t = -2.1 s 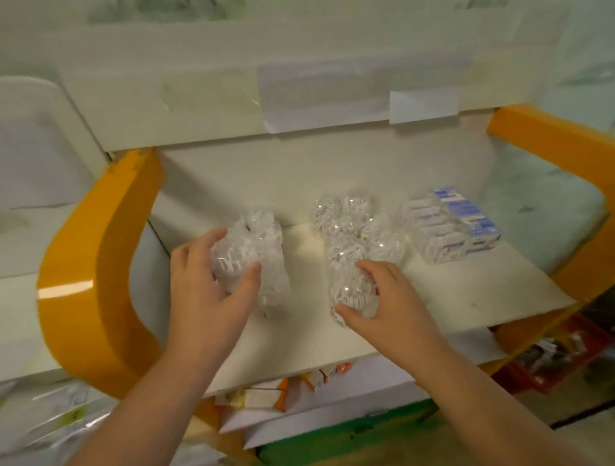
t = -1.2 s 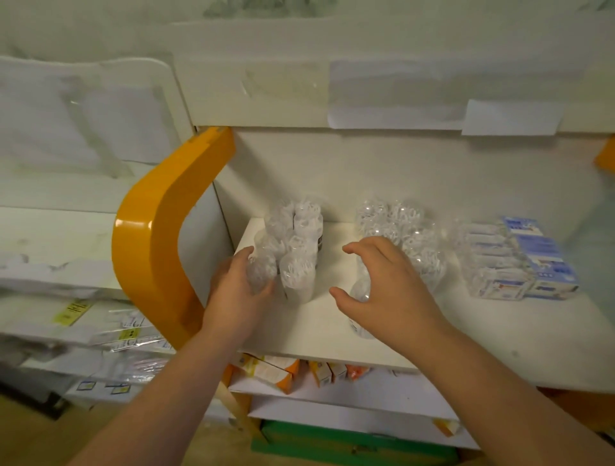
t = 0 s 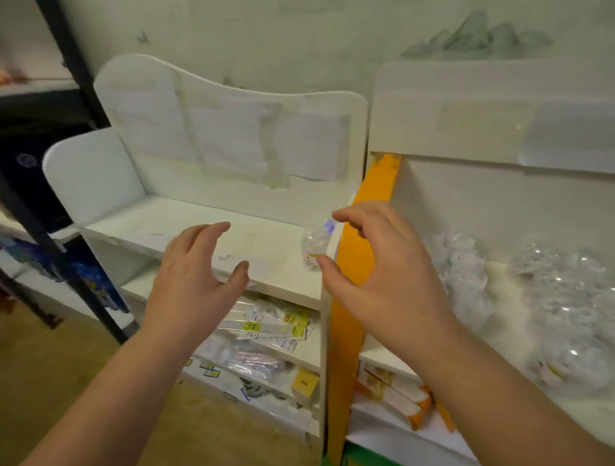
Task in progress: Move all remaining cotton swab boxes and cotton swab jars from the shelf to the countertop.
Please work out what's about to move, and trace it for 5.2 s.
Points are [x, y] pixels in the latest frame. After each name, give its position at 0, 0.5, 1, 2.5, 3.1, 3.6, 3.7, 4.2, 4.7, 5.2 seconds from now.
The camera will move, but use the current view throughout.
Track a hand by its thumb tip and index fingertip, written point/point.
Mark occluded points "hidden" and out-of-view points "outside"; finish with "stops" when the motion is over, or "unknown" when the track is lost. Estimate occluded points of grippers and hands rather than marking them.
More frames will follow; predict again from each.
domed clear cotton swab jar: [315, 249] [315, 249] [315, 249] [303, 250] [290, 234] [257, 244] [264, 257] [485, 418] outside outside
blue and white cotton swab box: [330, 228] [330, 228] [330, 228] [314, 242] [264, 211] [238, 211] [239, 218] [386, 318] [538, 303] [596, 281]
left hand: [244, 261]/[227, 219] [191, 239]/[188, 207] [217, 216]/[217, 190] [302, 247]/[321, 229] [256, 219]/[261, 200] [233, 222]/[234, 193] [234, 231]/[233, 198] [388, 350]/[388, 286] [545, 323]/[543, 273] outside/[612, 251]
right hand: [323, 255]/[331, 214] [241, 261]/[259, 233] [265, 234]/[282, 211] [278, 237]/[306, 218] [264, 224]/[293, 204] [227, 239]/[260, 208] [229, 254]/[269, 221] [448, 414]/[540, 386] outside outside

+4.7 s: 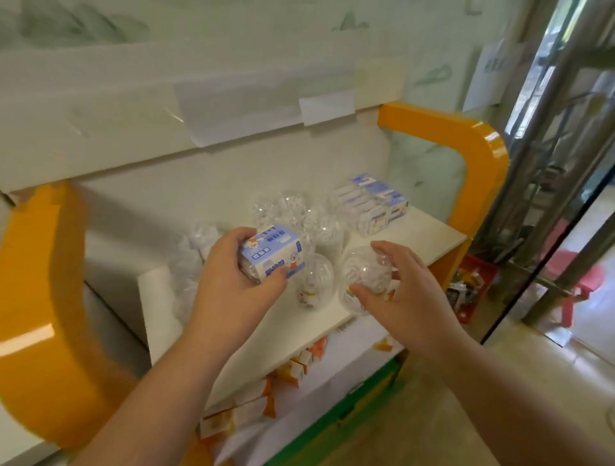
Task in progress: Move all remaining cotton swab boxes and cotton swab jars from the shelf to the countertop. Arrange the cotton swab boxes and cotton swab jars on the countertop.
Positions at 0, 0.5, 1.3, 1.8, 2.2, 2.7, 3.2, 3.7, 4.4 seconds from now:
clear cylindrical cotton swab jar: hidden hidden hidden hidden hidden [200, 307] [200, 307] [200, 307] [212, 299]
domed clear cotton swab jar: [365, 279] [353, 256] stops
blue and white cotton swab box: [273, 255] [296, 213] [407, 212] stops
left hand: [281, 270]/[258, 233] [313, 224]/[288, 189] [429, 218]/[405, 196] [421, 224]/[405, 206] [421, 218]/[404, 205] [411, 210]/[387, 188] [334, 246]/[303, 222] [230, 313]/[201, 278] [217, 317]/[194, 269]
right hand: [352, 287]/[372, 240] [347, 263]/[348, 228] [462, 226]/[454, 196] [471, 232]/[458, 203] [468, 233]/[455, 205] [446, 217]/[438, 193] [377, 233]/[369, 203] [277, 285]/[254, 253] [238, 300]/[224, 263]

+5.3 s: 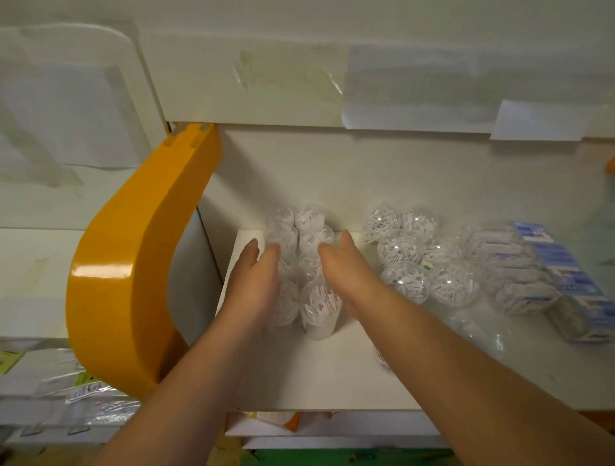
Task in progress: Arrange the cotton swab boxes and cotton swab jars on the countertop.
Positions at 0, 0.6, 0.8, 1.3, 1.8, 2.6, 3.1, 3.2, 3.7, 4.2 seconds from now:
domed clear cotton swab jar: [386, 354] [386, 354] [386, 354] [386, 354] [386, 354] [386, 354] [419, 342] [421, 342] [429, 342] hidden
domed clear cotton swab jar: [478, 336] [478, 336] [478, 336] [478, 336] [478, 336] [479, 342] [461, 332] [458, 332] [462, 340] [462, 340]
left hand: [279, 243]/[271, 240] [275, 240]/[279, 234] [314, 231]/[305, 216] [410, 235]/[376, 221] [417, 236]/[379, 225] [439, 280]/[381, 244] [439, 310]/[426, 279] [438, 309]/[415, 276] [461, 277]/[420, 236] [557, 315]/[535, 266]
right hand: [325, 247]/[332, 236] [323, 241]/[331, 234] [369, 224]/[379, 202] [456, 240]/[459, 229] [443, 239]/[437, 232] [475, 324]/[501, 267] [459, 360]/[479, 279] [455, 358]/[480, 278] [547, 324]/[563, 266] [592, 329]/[602, 285]

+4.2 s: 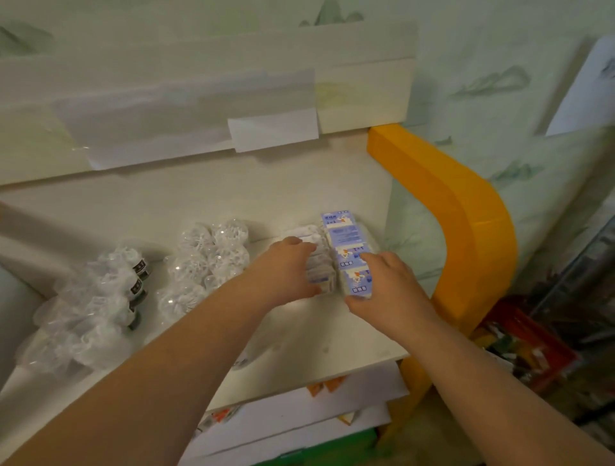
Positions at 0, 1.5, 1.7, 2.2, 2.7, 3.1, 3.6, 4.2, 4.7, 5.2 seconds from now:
blue and white cotton swab box: [345, 236] [345, 236] [345, 236] [345, 236] [344, 232] [346, 235] [347, 238] [349, 237] [348, 219] [350, 230]
left hand: [322, 293]/[313, 253] [312, 288]/[308, 220] [313, 286]/[307, 220] [326, 270]/[310, 213] [330, 242]/[328, 245] [333, 237]/[336, 235] [328, 229]/[336, 234] [334, 242]/[344, 240] [342, 206]/[333, 185] [323, 202]/[322, 211]
right hand: [347, 298]/[360, 256] [339, 226]/[349, 223] [341, 223]/[352, 220] [344, 242]/[360, 223] [337, 244]/[341, 237] [344, 230]/[352, 232] [357, 233]/[357, 245] [345, 238]/[360, 227] [342, 190]/[350, 179] [353, 237]/[347, 207]

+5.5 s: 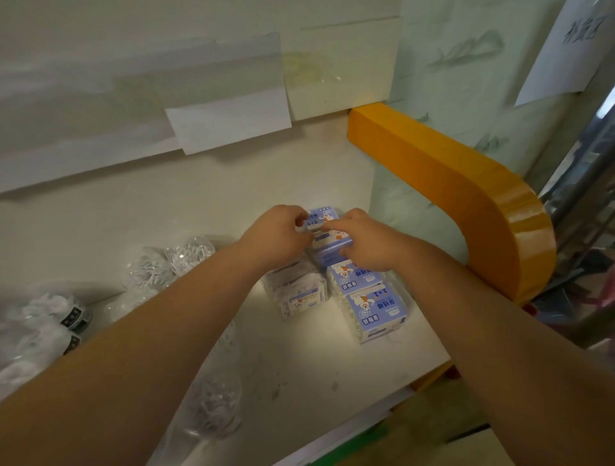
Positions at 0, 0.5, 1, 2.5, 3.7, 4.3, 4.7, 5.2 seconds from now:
blue and white cotton swab box: [376, 312] [372, 312] [371, 301] [392, 345] [385, 336] stops
blue and white cotton swab box: [355, 277] [355, 277] [355, 277] [379, 289] [374, 279] [379, 260] [378, 261] [371, 263]
left hand: [308, 234]/[305, 226] [330, 246]/[319, 234] [339, 240]/[336, 231] [371, 312]/[371, 275] [346, 292]/[376, 244] [378, 299]/[373, 221] [349, 263]/[364, 208] [358, 280]/[362, 244]
right hand: [344, 248]/[321, 221] [357, 304]/[370, 263] [337, 321]/[374, 254] [361, 363]/[399, 298] [357, 353]/[394, 292] [375, 263]/[369, 260] [393, 242]/[369, 256] [392, 232]/[363, 261]

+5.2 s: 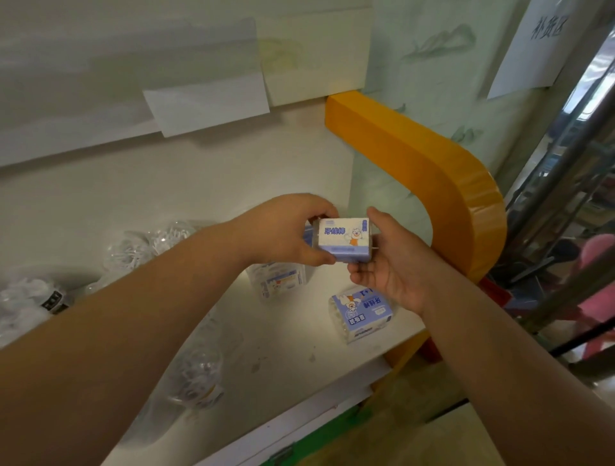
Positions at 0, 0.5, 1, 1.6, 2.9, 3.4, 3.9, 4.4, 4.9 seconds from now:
blue and white cotton swab box: [361, 313] [361, 313] [361, 313] [361, 313] [340, 302] [345, 290] [336, 276] stops
blue and white cotton swab box: [343, 239] [342, 245] [338, 254] [327, 254] [320, 245] stops
left hand: [333, 257]/[338, 224] [337, 265]/[327, 233] [329, 274]/[323, 250] [332, 264]/[314, 243] [344, 311]/[331, 291] [355, 307]/[343, 277] [342, 289]/[327, 265] [289, 295]/[279, 220] [292, 286]/[278, 211]
right hand: [365, 212]/[339, 241] [359, 254]/[346, 241] [355, 257]/[347, 253] [347, 252]/[349, 232] [360, 315]/[365, 279] [350, 307]/[359, 275] [344, 266]/[327, 244] [332, 226]/[321, 226] [312, 212]/[312, 210]

